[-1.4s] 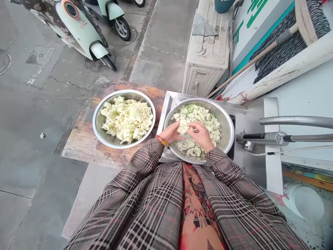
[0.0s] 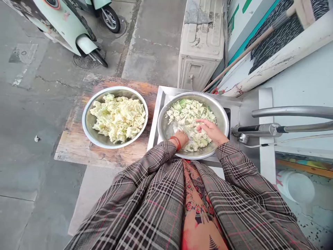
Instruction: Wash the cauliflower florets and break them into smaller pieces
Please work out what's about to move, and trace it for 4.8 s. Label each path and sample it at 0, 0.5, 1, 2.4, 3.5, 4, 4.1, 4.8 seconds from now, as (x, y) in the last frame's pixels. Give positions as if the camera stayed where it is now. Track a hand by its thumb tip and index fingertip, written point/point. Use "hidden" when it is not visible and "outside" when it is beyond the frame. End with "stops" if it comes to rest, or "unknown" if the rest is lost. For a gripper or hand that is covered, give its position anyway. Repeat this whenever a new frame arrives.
handful of cauliflower florets: hidden (190, 145) (202, 137) hidden hidden hidden hidden hidden
handful of cauliflower florets: hidden hidden hidden hidden (180, 138) (168, 139) (163, 137) hidden
left hand: (184, 143)/(186, 143) (181, 132)/(181, 133) (175, 128)/(174, 126) (170, 131)/(172, 127) (179, 128)/(180, 125) (172, 132)/(175, 130) (166, 132)/(169, 128) (122, 123)/(110, 109)
right hand: (200, 126)/(195, 122) (196, 144)/(194, 143) (198, 130)/(194, 133) (191, 138)/(186, 133) (183, 135)/(179, 133) (170, 134)/(164, 125) (170, 132)/(163, 123) (212, 121)/(209, 118)

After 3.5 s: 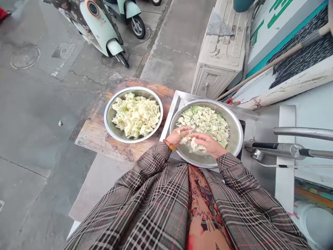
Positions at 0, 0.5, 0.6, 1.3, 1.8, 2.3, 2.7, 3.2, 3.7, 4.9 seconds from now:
handful of cauliflower florets: (191, 142) (180, 141) (176, 138) hidden hidden hidden hidden hidden hidden hidden
left hand: (192, 132)/(193, 129) (185, 135)/(187, 133) (179, 134)/(181, 131) (138, 119)/(130, 105) (191, 129)/(192, 125) (190, 133)/(192, 132) (187, 128)/(191, 124) (186, 133)/(185, 135) (184, 144)/(185, 143) (183, 129)/(184, 119)
right hand: (196, 140)/(191, 136) (184, 136)/(178, 127) (184, 134)/(178, 124) (226, 130)/(223, 126) (209, 141)/(205, 139) (204, 136)/(201, 131) (208, 136)/(204, 128) (211, 136)/(207, 135) (197, 147)/(194, 146) (218, 122)/(202, 119)

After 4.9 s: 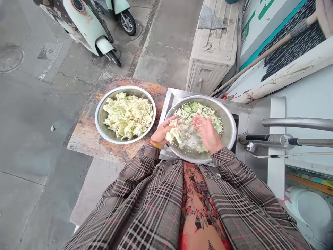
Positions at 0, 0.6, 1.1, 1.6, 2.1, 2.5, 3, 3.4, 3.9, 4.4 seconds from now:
handful of cauliflower florets: hidden hidden (186, 129) (177, 124) (182, 137) (193, 137) (185, 134) (192, 138) (174, 125) (172, 127)
left hand: (175, 127)/(176, 116) (137, 119)/(128, 105) (175, 125)/(175, 116) (181, 125)/(179, 119) (188, 132)/(189, 130) (194, 135)/(192, 134) (187, 132)/(188, 129) (195, 138)/(196, 131) (176, 123)/(174, 123) (174, 122)/(173, 122)
right hand: (210, 118)/(195, 116) (185, 131)/(183, 123) (190, 128)/(188, 130) (202, 143)/(199, 136) (202, 135)/(198, 129) (200, 134)/(199, 128) (206, 141)/(204, 139) (202, 134)/(199, 135) (193, 137)/(189, 133) (190, 134)/(186, 129)

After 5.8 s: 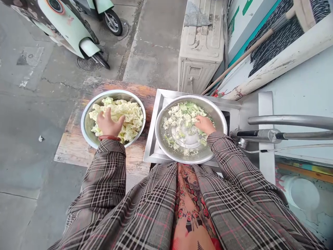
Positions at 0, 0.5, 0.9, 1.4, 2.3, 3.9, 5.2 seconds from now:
handful of cauliflower florets: hidden (184, 128) (164, 126) (167, 129) (173, 135) (170, 132) hidden
left hand: (125, 118)/(111, 108) (182, 132)/(181, 128) (167, 126)/(166, 127) (176, 129)/(172, 128) (177, 132)/(177, 129) (174, 129)/(171, 129) (158, 120)/(158, 116)
right hand: (196, 123)/(195, 119) (189, 129)/(187, 123) (192, 147)/(187, 146) (196, 127)/(193, 124) (193, 127)/(190, 122) (184, 121)/(179, 118) (178, 120)/(176, 120)

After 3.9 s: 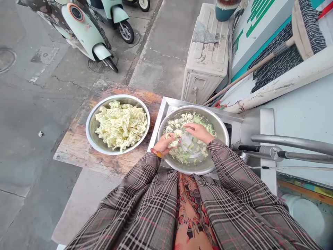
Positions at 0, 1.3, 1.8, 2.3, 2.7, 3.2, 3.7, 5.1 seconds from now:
handful of cauliflower florets: hidden hidden hidden (174, 140) (181, 140) (173, 143) (176, 141) (174, 143)
left hand: (177, 138)/(174, 137) (163, 127)/(162, 123) (177, 137)/(178, 139) (180, 141)/(176, 137) (181, 133)/(184, 134) (176, 138)/(177, 135) (179, 137)/(180, 134) (178, 137)/(175, 139)

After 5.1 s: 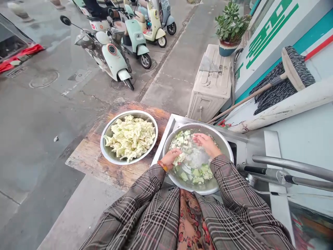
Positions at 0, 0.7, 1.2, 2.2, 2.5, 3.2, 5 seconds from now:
left hand: (184, 152)/(180, 155) (183, 154)/(184, 151) (183, 155)/(184, 151) (181, 153)/(182, 152) (180, 155)/(181, 154) (179, 155)/(180, 155) (155, 118)/(151, 117)
right hand: (199, 139)/(194, 137) (194, 141)/(194, 138) (191, 143)/(189, 137) (186, 157)/(183, 151) (196, 145)/(196, 141) (196, 137)/(194, 134) (218, 162)/(218, 153)

